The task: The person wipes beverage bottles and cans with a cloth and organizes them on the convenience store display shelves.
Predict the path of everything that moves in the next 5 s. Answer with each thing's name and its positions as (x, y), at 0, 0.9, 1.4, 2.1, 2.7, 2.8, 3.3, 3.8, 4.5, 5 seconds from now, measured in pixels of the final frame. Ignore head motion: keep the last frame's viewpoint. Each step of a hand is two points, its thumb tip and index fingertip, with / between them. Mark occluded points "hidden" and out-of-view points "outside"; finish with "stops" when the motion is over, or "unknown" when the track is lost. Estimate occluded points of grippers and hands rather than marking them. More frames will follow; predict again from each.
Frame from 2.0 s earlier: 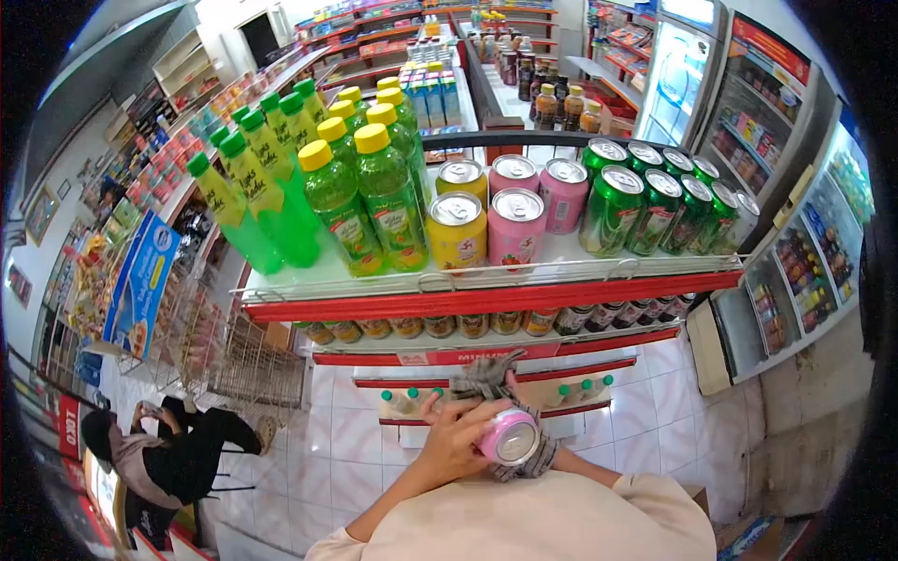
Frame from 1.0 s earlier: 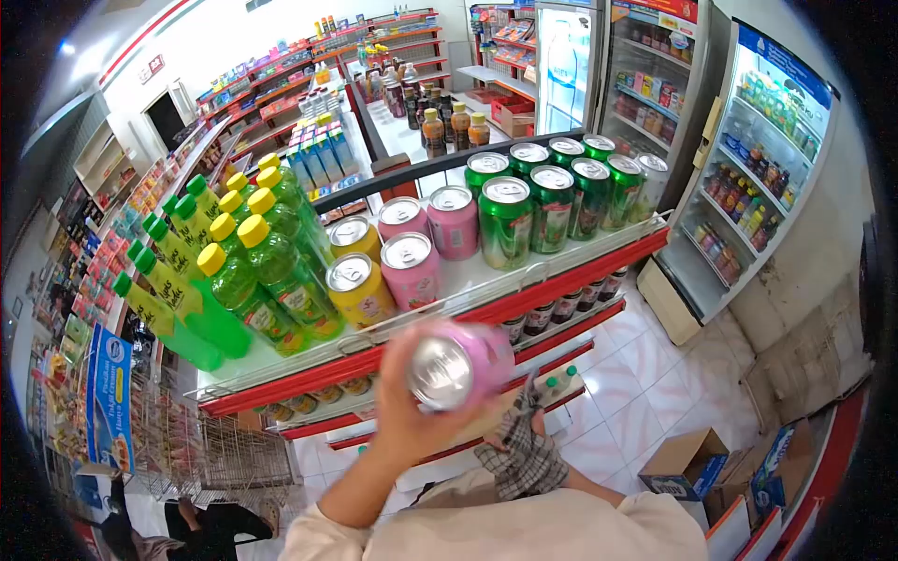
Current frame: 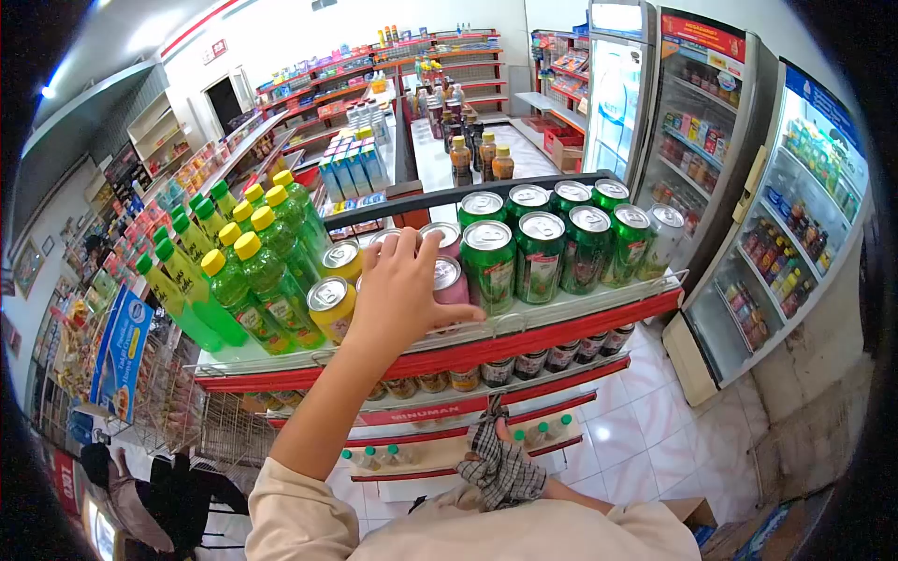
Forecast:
gray checkered cloth: (498, 464) (671, 475) (630, 441) (480, 458) (593, 458) (600, 431) (616, 462) (592, 425) (615, 442) (605, 442)
green can: (488, 266) (479, 233) (448, 462) (483, 501) (534, 428) (557, 445) (572, 447) (505, 344) (489, 268) (500, 268)
left hand: (474, 316)/(436, 238) (538, 274)/(449, 196) (430, 461)/(454, 439) (493, 493)/(487, 457) (508, 442)/(554, 421) (581, 452)/(564, 417) (593, 463)/(557, 430) (545, 365)/(510, 308) (523, 275)/(485, 226) (541, 274)/(514, 211)
right hand: (500, 417)/(476, 434) (651, 486)/(659, 467) (668, 414)/(639, 409) (475, 462)/(492, 446) (598, 482)/(588, 454) (611, 448)/(591, 408) (580, 410)/(555, 442) (597, 419)/(568, 418) (637, 421)/(592, 419) (614, 421)/(584, 420)

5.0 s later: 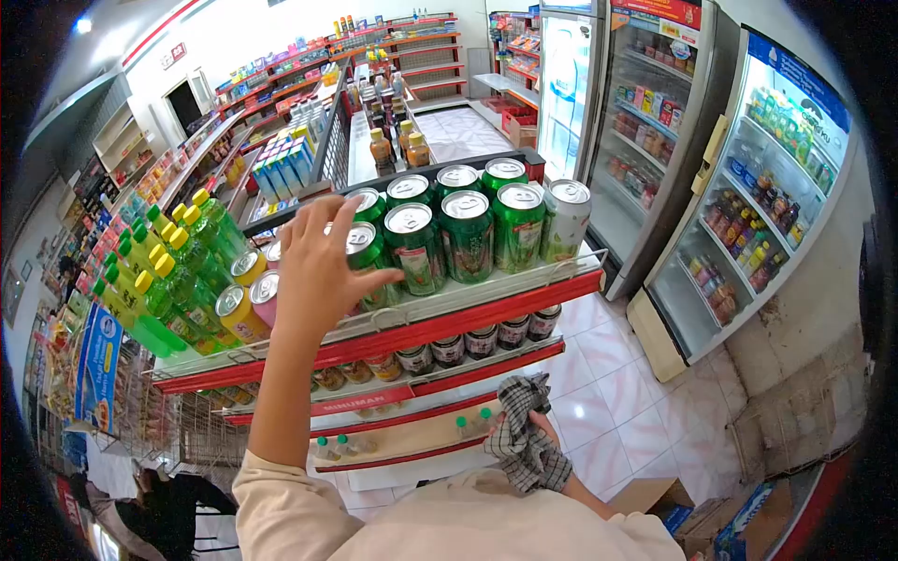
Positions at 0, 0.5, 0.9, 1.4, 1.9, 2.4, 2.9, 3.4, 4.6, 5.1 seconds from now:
gray checkered cloth: (525, 435) (516, 439) (523, 399) (451, 403) (442, 427) (427, 440) (422, 428) (444, 489) (456, 400) (442, 438)
dark green can: (415, 250) (411, 238) (397, 430) (440, 459) (424, 456) (408, 436) (393, 436) (425, 454) (425, 435) (403, 440)
left hand: (394, 270)/(359, 210) (433, 262)/(397, 205) (398, 466)/(389, 378) (401, 429)/(447, 422) (422, 448)/(412, 425) (384, 427)/(396, 415) (407, 443)/(368, 415) (432, 470)/(406, 427) (417, 444)/(400, 421) (378, 433)/(394, 425)
right hand: (534, 412)/(500, 411) (511, 427)/(501, 427) (523, 407)/(523, 399) (463, 419)/(451, 385) (480, 468)/(435, 401) (439, 461)/(428, 427) (420, 415)/(407, 403) (434, 427)/(409, 440) (452, 423)/(454, 406) (460, 454)/(437, 435)

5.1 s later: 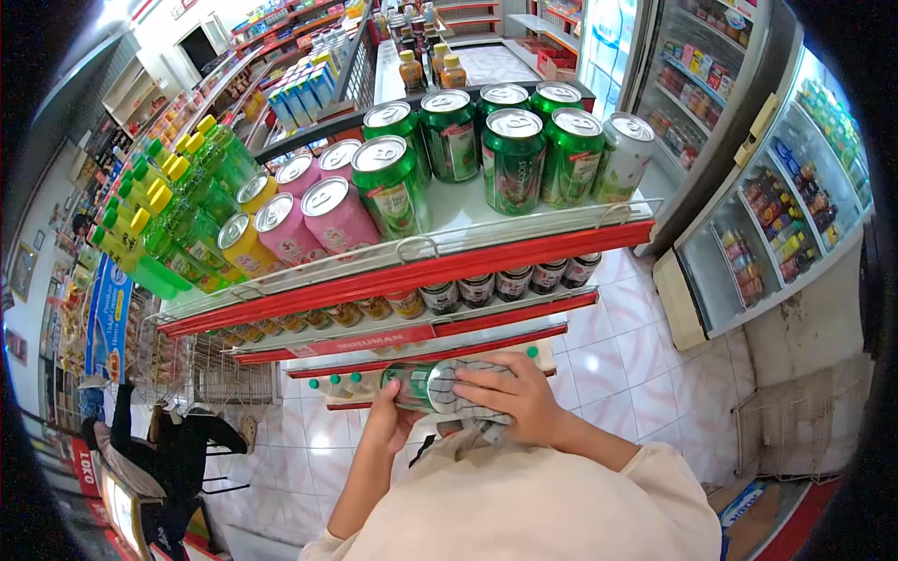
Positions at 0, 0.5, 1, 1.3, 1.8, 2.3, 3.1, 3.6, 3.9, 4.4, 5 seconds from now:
gray checkered cloth: (467, 393) (463, 434) (489, 377) (523, 357) (535, 376) (632, 357) (646, 367) (642, 337) (626, 341) (470, 349) (530, 307)
dark green can: (421, 387) (416, 380) (442, 407) (424, 346) (463, 147) (456, 179) stops
dark green can: (514, 161) (514, 161) (514, 161) (514, 161) (514, 161) (514, 161) (515, 163) (481, 284) (518, 328) (480, 401) (467, 388)
left hand: (395, 379)/(412, 370) (393, 396)/(381, 343) (457, 432)/(438, 366) (451, 399)/(409, 285) (468, 182)/(491, 91) (441, 199)/(494, 144) (550, 171)/(523, 94) (547, 317)/(407, 245) (483, 327)/(514, 291) (488, 376)/(443, 329) (500, 421)/(444, 348)
right hand: (485, 411)/(462, 389) (461, 438)/(444, 410) (519, 392)/(471, 360) (524, 365)/(522, 339) (537, 380)/(537, 362) (636, 357)/(633, 351) (650, 363)/(645, 359) (644, 346)/(645, 326) (611, 377)/(638, 362) (476, 400)/(462, 350) (547, 307)/(534, 290)

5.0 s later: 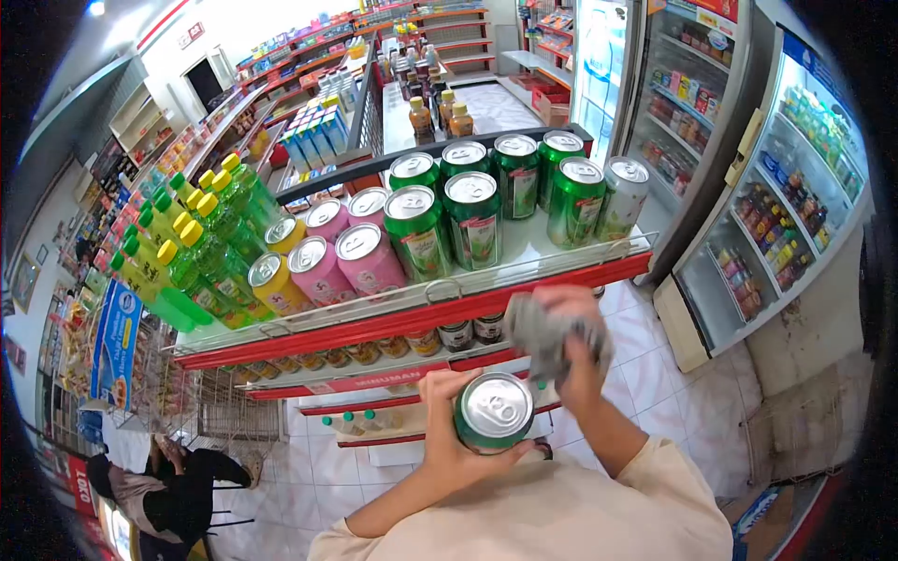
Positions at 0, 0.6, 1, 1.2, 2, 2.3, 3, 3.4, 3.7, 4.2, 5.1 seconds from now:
gray checkered cloth: (550, 337) (572, 396) (581, 422) (586, 413) (618, 374) (622, 371) (611, 345) (562, 355) (563, 384) (553, 432) (579, 440)
dark green can: (492, 414) (519, 413) (532, 243) (537, 172) (546, 208) (541, 210) (529, 213) stops
green can: (575, 202) (575, 202) (575, 202) (575, 202) (575, 202) (585, 203) (559, 391) (542, 405) (561, 437) (525, 415) (579, 416)
left hand: (527, 439)/(477, 376) (525, 452)/(531, 367) (561, 289)/(530, 195) (556, 199)/(542, 115) (577, 224)/(572, 144) (601, 228)/(595, 167) (566, 377)/(535, 341) (571, 425)/(530, 380) (568, 463)/(546, 408) (544, 428)/(498, 404) (591, 446)/(569, 413)
right hand: (565, 335)/(553, 322) (523, 391)/(507, 379) (587, 399)/(570, 399) (591, 393)/(577, 393) (624, 354)/(608, 357) (626, 349)/(613, 351) (603, 373)/(604, 331) (573, 333)/(549, 332) (571, 362)/(544, 375) (556, 387)/(526, 393) (566, 387)/(539, 399)

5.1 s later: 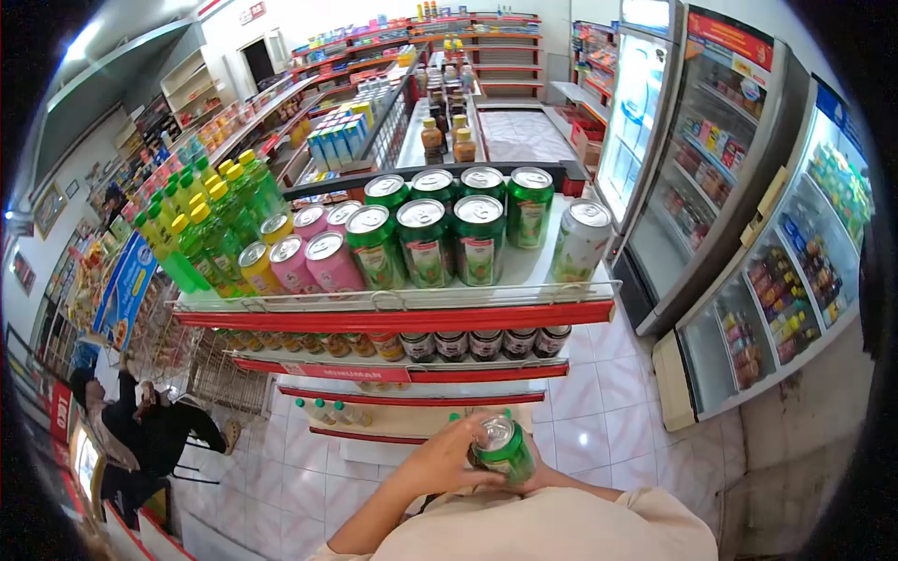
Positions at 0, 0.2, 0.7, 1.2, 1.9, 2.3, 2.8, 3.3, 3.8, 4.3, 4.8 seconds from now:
gray checkered cloth: (502, 472) (507, 475) (518, 446) (521, 434) (596, 418) (505, 429) (473, 413) (510, 471) (546, 418) (592, 429) (620, 419)
green can: (501, 447) (509, 436) (539, 210) (536, 238) stops
white can: (579, 243) (579, 243) (579, 243) (579, 243) (546, 348) (490, 394) (434, 434) (500, 430) (539, 437) (600, 351) (587, 236)
left hand: (498, 478)/(483, 440) (507, 466)/(517, 425) (562, 241)/(556, 162) (540, 265)/(560, 202) (576, 393)/(506, 276) (452, 389)/(503, 391) (437, 432)/(394, 402) (514, 452)/(484, 389) (538, 452)/(554, 413) (599, 368)/(617, 327) (601, 257)/(616, 202)
right hand: (506, 418)/(476, 423) (506, 433)/(482, 445) (530, 421)/(510, 438) (533, 408)/(512, 420) (586, 424)/(590, 400) (507, 451)/(491, 436) (469, 437)/(462, 404) (504, 440)/(480, 453) (556, 419)/(532, 421) (605, 411)/(583, 412) (633, 400)/(615, 405)

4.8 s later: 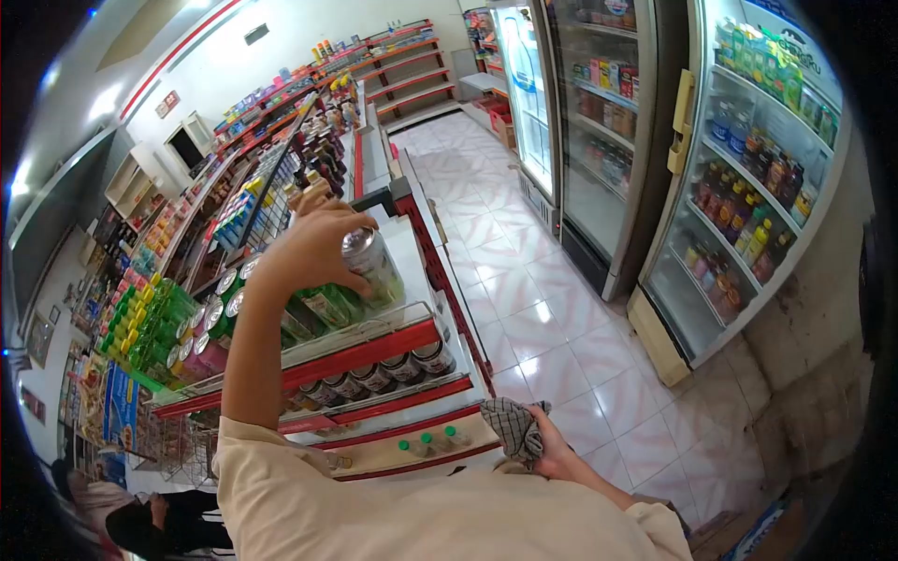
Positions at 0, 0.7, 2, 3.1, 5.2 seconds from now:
gray checkered cloth: (514, 429) (533, 421) (561, 421) (440, 474) (468, 514)
left hand: (365, 292)/(373, 226) (369, 299)/(367, 218) (371, 517)/(371, 517) (304, 542)/(311, 541) (136, 379)/(124, 379)
right hand: (526, 405)/(503, 415) (543, 397)/(523, 408) (561, 428)/(560, 428) (427, 482)/(441, 475) (469, 512)/(478, 506)

